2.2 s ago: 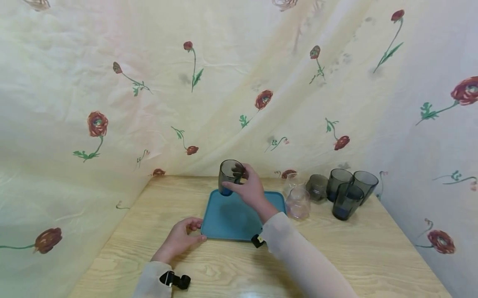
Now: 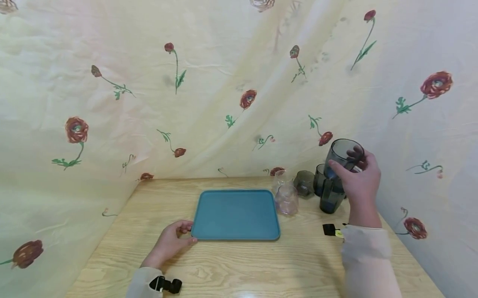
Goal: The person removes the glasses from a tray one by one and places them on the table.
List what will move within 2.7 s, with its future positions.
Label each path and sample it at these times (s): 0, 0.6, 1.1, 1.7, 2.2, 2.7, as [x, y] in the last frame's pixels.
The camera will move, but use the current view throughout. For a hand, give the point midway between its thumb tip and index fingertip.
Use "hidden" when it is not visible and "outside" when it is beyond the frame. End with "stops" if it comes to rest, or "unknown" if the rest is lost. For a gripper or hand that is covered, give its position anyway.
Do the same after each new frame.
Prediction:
tall dark tinted glass: [342, 159] [370, 164] [371, 180] [365, 192] [361, 198] hidden
right hand: [350, 154] [377, 157] [381, 171] [376, 184] [374, 192] unknown

